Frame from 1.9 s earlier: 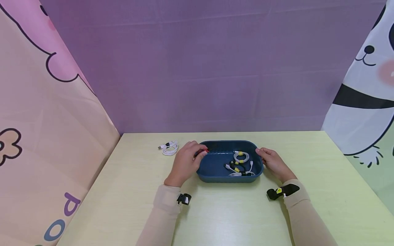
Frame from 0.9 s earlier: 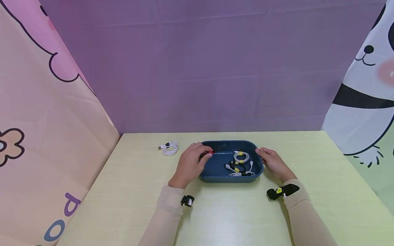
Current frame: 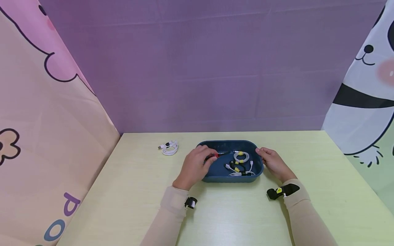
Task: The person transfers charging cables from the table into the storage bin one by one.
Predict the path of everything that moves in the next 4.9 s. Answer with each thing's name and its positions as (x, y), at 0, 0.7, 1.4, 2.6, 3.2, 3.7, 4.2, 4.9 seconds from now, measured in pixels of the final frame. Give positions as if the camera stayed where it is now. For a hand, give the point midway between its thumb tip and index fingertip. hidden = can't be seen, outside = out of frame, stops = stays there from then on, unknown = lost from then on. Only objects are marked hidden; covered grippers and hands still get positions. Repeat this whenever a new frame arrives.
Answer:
black cable with red tie: (216, 155) (218, 158) (219, 160) (217, 163) (217, 164) (218, 165) stops
left hand: (211, 156) (213, 158) (213, 161) (211, 163) (211, 165) stops

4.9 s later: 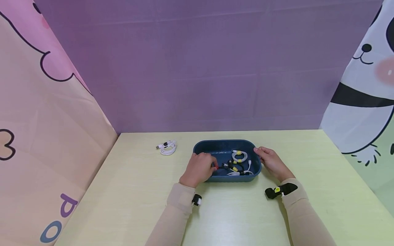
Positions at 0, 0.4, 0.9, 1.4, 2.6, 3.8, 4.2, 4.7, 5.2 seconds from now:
white coiled cable with black tie: (167, 148) (167, 148) (167, 148) (167, 148) (169, 146) (174, 155) (173, 155) (172, 152) (171, 149)
left hand: (211, 167) (210, 168) (209, 168) (207, 156) (171, 148) (171, 160) (169, 157) (168, 154) (167, 149)

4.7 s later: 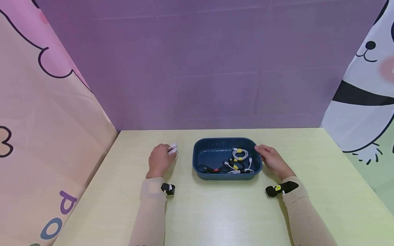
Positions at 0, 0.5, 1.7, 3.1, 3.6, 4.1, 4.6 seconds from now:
white coiled cable with black tie: (173, 150) (171, 147) (176, 145) (180, 139) (183, 137) (186, 137) (187, 137)
left hand: (168, 152) (167, 147) (172, 146) (176, 140) (179, 139) (182, 138) (184, 139)

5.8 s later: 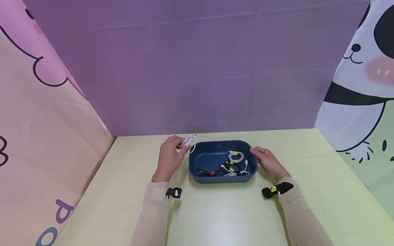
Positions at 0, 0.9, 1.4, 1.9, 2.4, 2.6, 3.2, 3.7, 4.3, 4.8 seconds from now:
white coiled cable with black tie: (188, 142) (190, 143) (192, 143) (194, 144) (195, 145) (196, 145) (198, 147) (201, 149) (203, 150) (205, 152)
left hand: (184, 143) (185, 144) (187, 145) (189, 145) (190, 146) (191, 146) (194, 148) (197, 149) (199, 152) (200, 153)

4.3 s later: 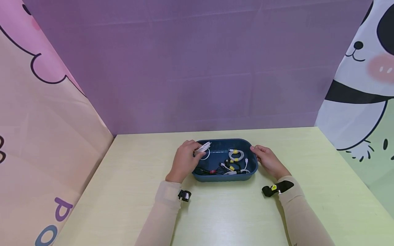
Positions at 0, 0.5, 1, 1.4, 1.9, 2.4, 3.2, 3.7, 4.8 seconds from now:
white coiled cable with black tie: (203, 149) (205, 151) (206, 152) (207, 155) (208, 156) (208, 157) (207, 157) (209, 158) (211, 159)
left hand: (199, 150) (201, 152) (201, 153) (202, 156) (204, 157) (203, 158) (203, 157) (204, 156) (205, 160)

